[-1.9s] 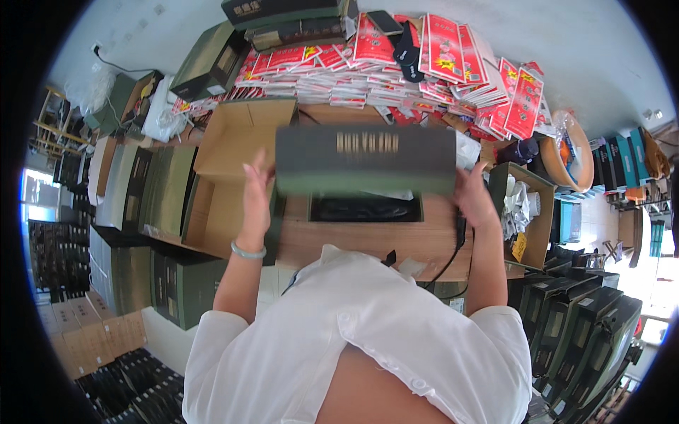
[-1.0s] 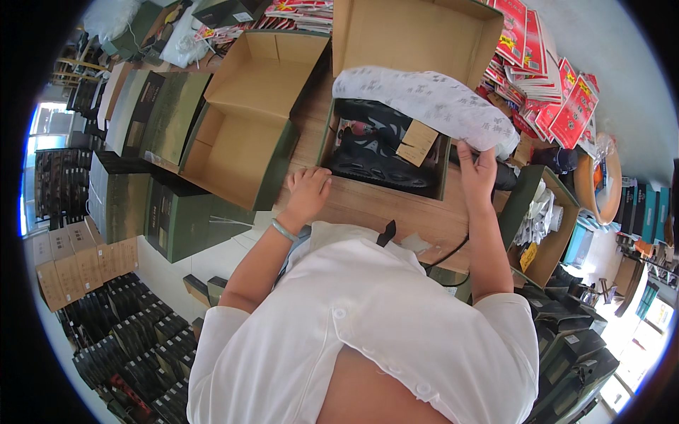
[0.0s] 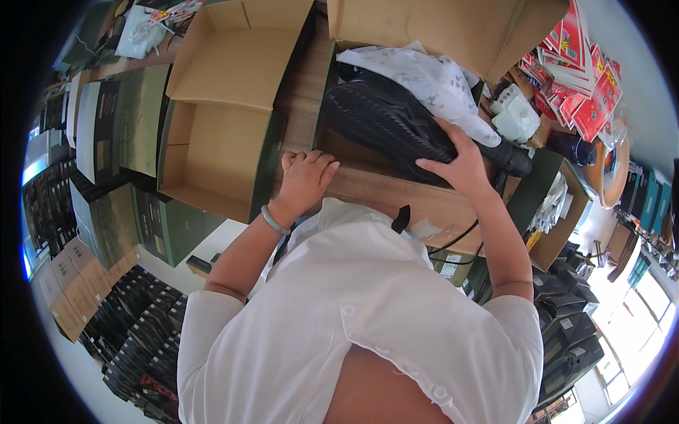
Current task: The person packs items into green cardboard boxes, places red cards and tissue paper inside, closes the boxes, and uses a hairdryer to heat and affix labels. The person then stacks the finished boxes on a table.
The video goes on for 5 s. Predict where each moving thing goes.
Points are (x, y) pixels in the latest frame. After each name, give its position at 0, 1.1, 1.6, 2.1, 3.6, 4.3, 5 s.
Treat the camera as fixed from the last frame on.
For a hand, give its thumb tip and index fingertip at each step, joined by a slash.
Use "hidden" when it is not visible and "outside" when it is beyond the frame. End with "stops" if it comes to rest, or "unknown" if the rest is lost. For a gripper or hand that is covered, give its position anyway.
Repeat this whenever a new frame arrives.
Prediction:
white patterned tissue paper: (422, 79) (417, 59) outside (156, 62) (247, 80) (252, 92) (252, 92)
black sneaker with brown tag: (390, 127) (385, 145) stops
left hand: (333, 166)/(332, 162) (325, 157)/(310, 131) (319, 118)/(290, 79) (174, 140)/(173, 129) (201, 141)/(198, 140) (222, 161)/(222, 133) (223, 182)/(223, 135)
right hand: (422, 164)/(436, 120) (469, 53)/(461, 43) unknown

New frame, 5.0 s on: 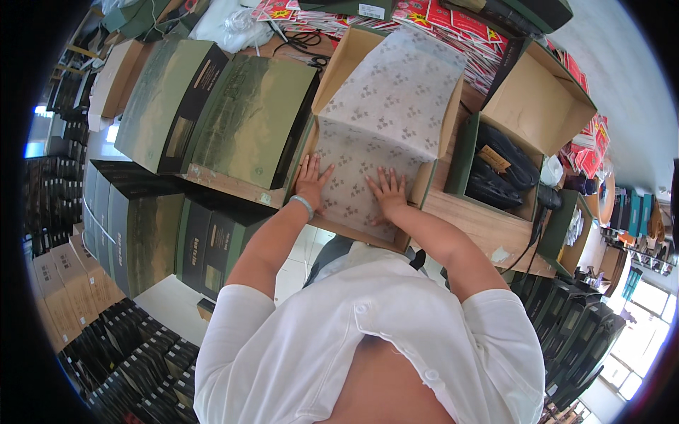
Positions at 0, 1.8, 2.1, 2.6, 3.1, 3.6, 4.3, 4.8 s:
white patterned tissue paper: (380, 129) (415, 99) stops
black sneaker with brown tag: (492, 189) (398, 189) (385, 195) (382, 200) (393, 210) stops
black sneaker: (510, 156) (510, 156) (510, 156) (510, 156) (490, 163) (524, 163) (405, 185) (388, 162)
left hand: (322, 214)/(332, 164) (340, 204)/(313, 184) (337, 208)/(314, 187) (347, 199)/(320, 178) (340, 202)/(312, 177) (350, 195)/(326, 171) (404, 187)/(375, 171) (396, 164)/(370, 159)
right hand: (377, 226)/(368, 177) (410, 207)/(414, 175) (391, 213)/(395, 186) (385, 207)/(393, 185) (488, 185)/(507, 158) (520, 181)/(525, 162) (423, 190)/(410, 158) (414, 162)/(403, 139)

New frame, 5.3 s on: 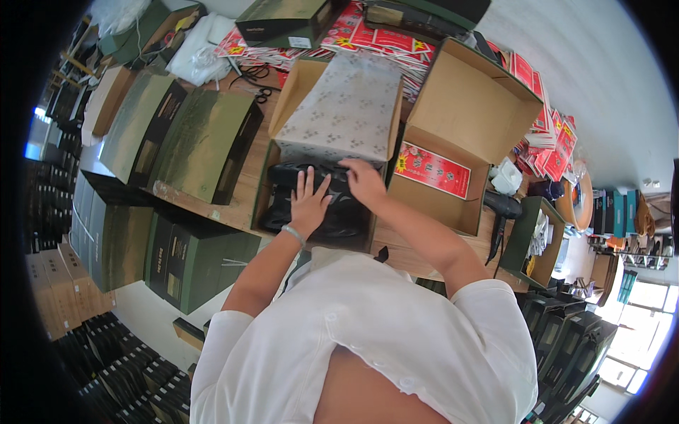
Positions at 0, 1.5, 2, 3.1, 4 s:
white patterned tissue paper: (346, 111) (346, 111) (346, 111) (331, 151) (320, 204)
black sneaker: (318, 180) (302, 178) (302, 178) (302, 178) hidden
red printed card: (433, 170) (323, 152) (311, 159) hidden hidden
left hand: (330, 195)/(328, 173) (333, 201)/(333, 179) (329, 200)/(330, 181) (280, 171)/(290, 170) (273, 177)/(265, 170)
right hand: (355, 176)/(349, 162) (331, 152)/(330, 153) (332, 143)/(336, 144) (368, 187)/(378, 160) (357, 192)/(369, 175)

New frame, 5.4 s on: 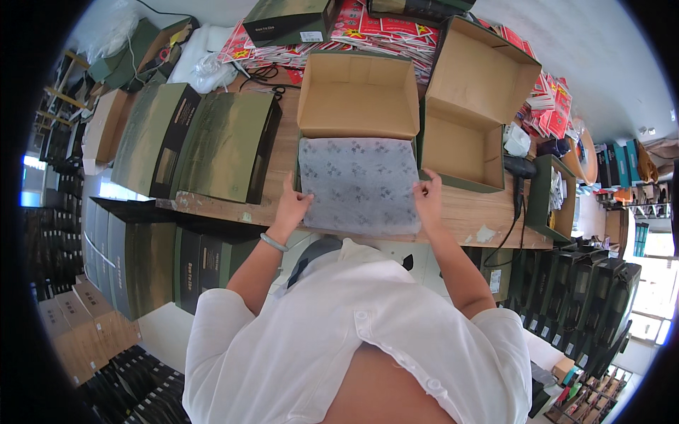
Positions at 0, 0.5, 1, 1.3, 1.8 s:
left hand: (309, 192)/(288, 170) (331, 223)/(326, 215) (341, 228)/(328, 224) (336, 221)/(324, 221) (322, 223)/(312, 222)
right hand: (410, 186)/(424, 171) (375, 228)/(375, 213) (362, 230)/(374, 224) (373, 225)/(380, 222) (376, 220)/(387, 226)

